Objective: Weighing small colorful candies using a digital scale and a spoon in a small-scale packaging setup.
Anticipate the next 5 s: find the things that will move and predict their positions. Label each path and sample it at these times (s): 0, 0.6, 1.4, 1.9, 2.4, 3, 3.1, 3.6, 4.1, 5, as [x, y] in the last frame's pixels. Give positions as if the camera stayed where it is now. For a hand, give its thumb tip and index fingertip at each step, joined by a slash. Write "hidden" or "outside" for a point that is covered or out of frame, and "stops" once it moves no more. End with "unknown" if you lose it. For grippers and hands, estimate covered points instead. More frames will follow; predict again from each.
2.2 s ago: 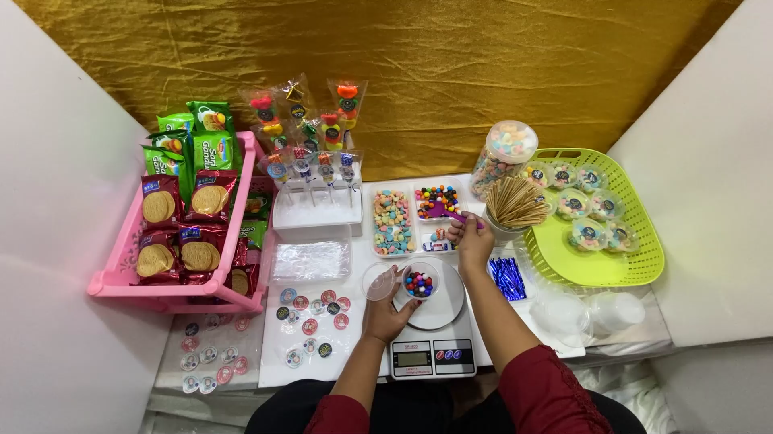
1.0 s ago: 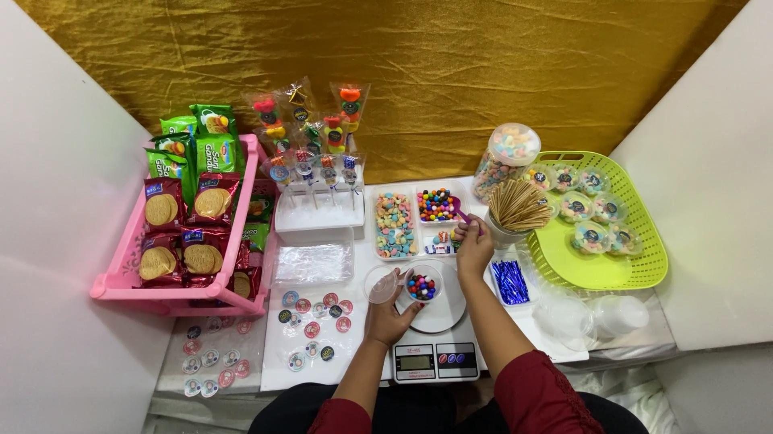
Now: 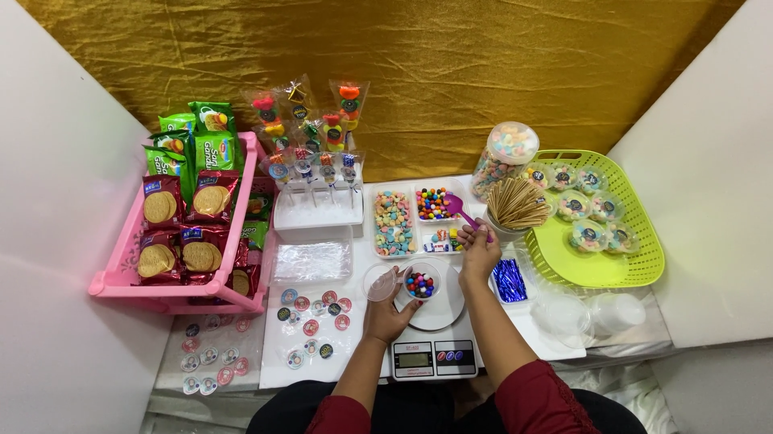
purple plastic spoon: [465, 216] [467, 232] [466, 281] [444, 214] [439, 205] [443, 210] [444, 211] [458, 232] [467, 279] [450, 213]
right hand: [486, 227]/[479, 220] [497, 244]/[489, 238] [494, 291]/[477, 291] [457, 221]/[449, 218] [450, 206]/[443, 205] [464, 213]/[453, 209] [467, 217]/[458, 212] [489, 237]/[479, 233] [504, 284]/[490, 280] [461, 221]/[454, 218]

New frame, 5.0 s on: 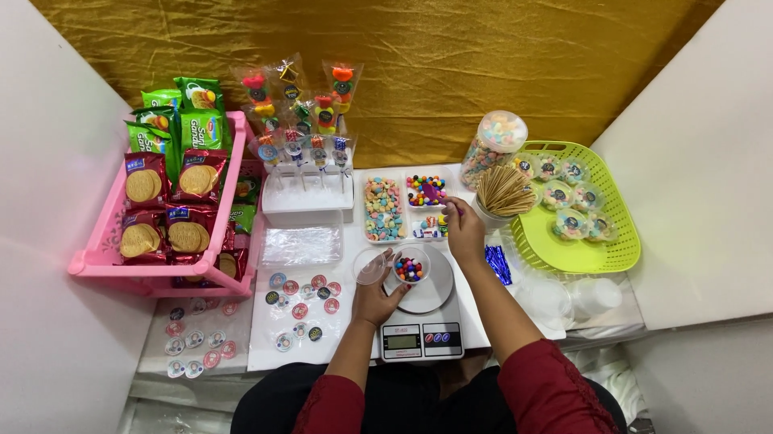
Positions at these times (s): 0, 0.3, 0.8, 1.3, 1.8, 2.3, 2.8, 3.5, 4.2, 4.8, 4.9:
purple plastic spoon: [440, 197] [435, 197] [438, 187] [433, 192] [439, 198] [440, 200] [448, 216] [455, 251] [443, 188] [436, 197] [437, 199]
right hand: [450, 205]/[444, 202] [448, 200]/[441, 199] [450, 191]/[443, 190] [452, 194]/[442, 189] [457, 202]/[449, 196] [462, 206]/[454, 200] [479, 224]/[469, 218] [480, 256]/[467, 256] [451, 193]/[445, 191] [453, 199]/[445, 196] [456, 200]/[448, 196]

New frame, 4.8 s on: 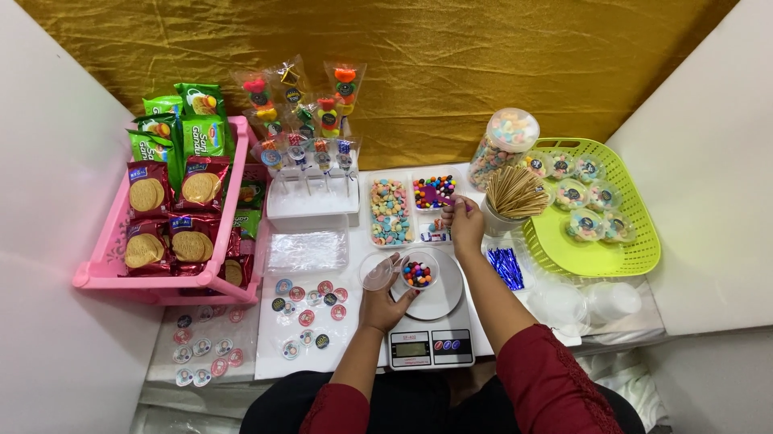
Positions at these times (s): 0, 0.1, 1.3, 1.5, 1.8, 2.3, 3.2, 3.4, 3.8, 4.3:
purple plastic spoon: [443, 199] [444, 201] [464, 254] [457, 268] [463, 255] [443, 194] [448, 200] [449, 201] [451, 213] [461, 266]
right hand: [461, 201]/[452, 197] [464, 202]/[455, 197] [499, 255]/[485, 255] [484, 271]/[469, 275] [497, 265]/[481, 263] [457, 195]/[449, 195] [472, 205]/[464, 200] [473, 205]/[465, 200] [481, 222]/[471, 216] [497, 279]/[483, 272]

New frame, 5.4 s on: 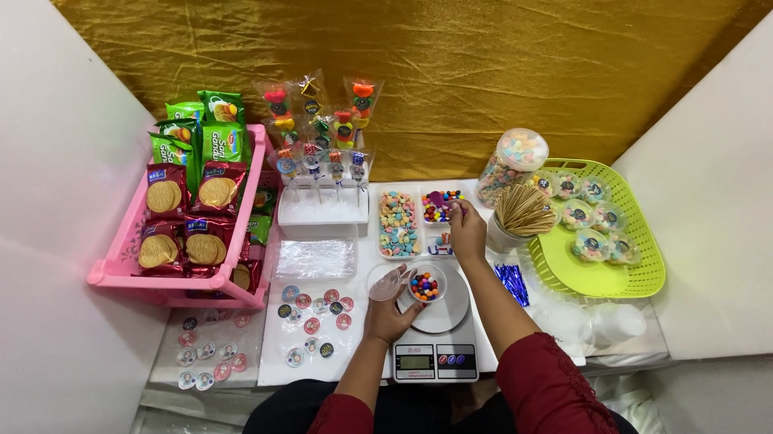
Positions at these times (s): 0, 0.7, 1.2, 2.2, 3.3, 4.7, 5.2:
purple plastic spoon: [444, 204] [446, 196] [448, 196] [474, 247] [464, 222] [445, 217] [444, 210]
right hand: [455, 206]/[449, 206] [461, 191]/[453, 194] [467, 194]/[458, 194] [512, 253]/[498, 249] [473, 221]/[466, 219] [453, 224]/[450, 220] [452, 207]/[448, 205]

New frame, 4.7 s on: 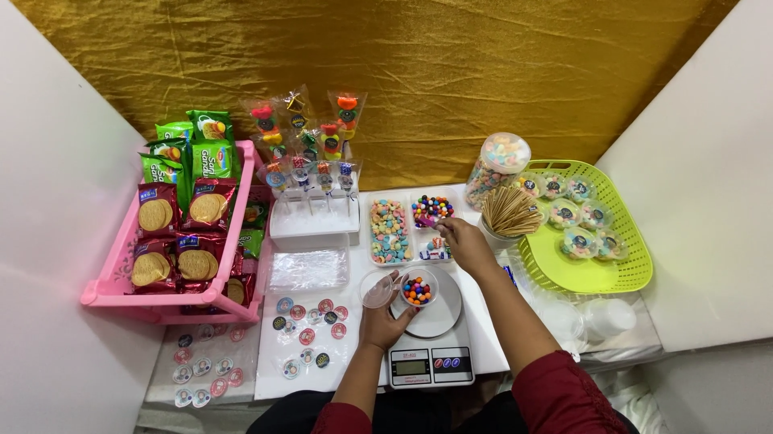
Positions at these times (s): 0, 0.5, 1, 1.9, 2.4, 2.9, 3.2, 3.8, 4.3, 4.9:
purple plastic spoon: [434, 223] [432, 216] [436, 214] [462, 243] [445, 293] [433, 301] [434, 295] [436, 225] [432, 218] [452, 216]
right hand: [441, 229]/[439, 226] [439, 213]/[436, 211] [445, 209]/[441, 212] [494, 251]/[484, 246] [486, 304]/[475, 300] [469, 318]/[461, 313] [468, 314]/[461, 309] [446, 226]/[442, 224] [442, 221]/[437, 220] [462, 225]/[456, 222]

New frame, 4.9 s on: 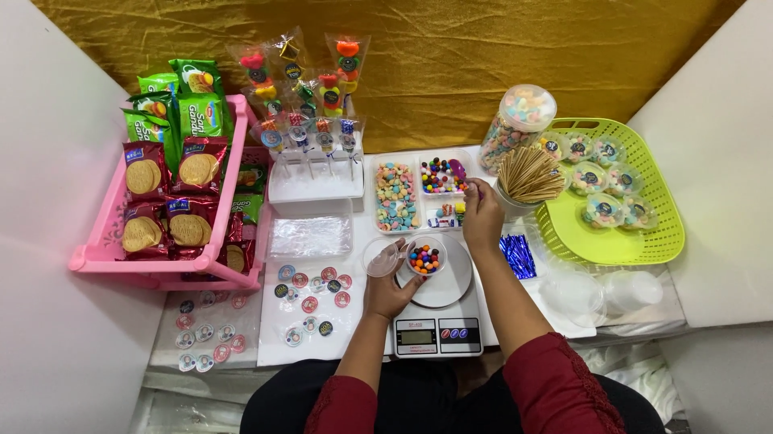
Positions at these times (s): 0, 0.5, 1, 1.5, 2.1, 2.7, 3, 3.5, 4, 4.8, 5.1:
purple plastic spoon: [461, 176] [465, 176] [449, 184] [444, 186] [447, 179] [446, 182] [448, 183] stops
right hand: [472, 186]/[465, 183] [470, 189]/[467, 183] [457, 196]/[453, 193] [454, 200]/[448, 196] [458, 179]/[452, 178] [461, 177]/[456, 178] [470, 183]/[459, 182] [481, 190]/[471, 188] [480, 196]/[471, 192] [470, 189]/[463, 186] [475, 189]/[465, 186]

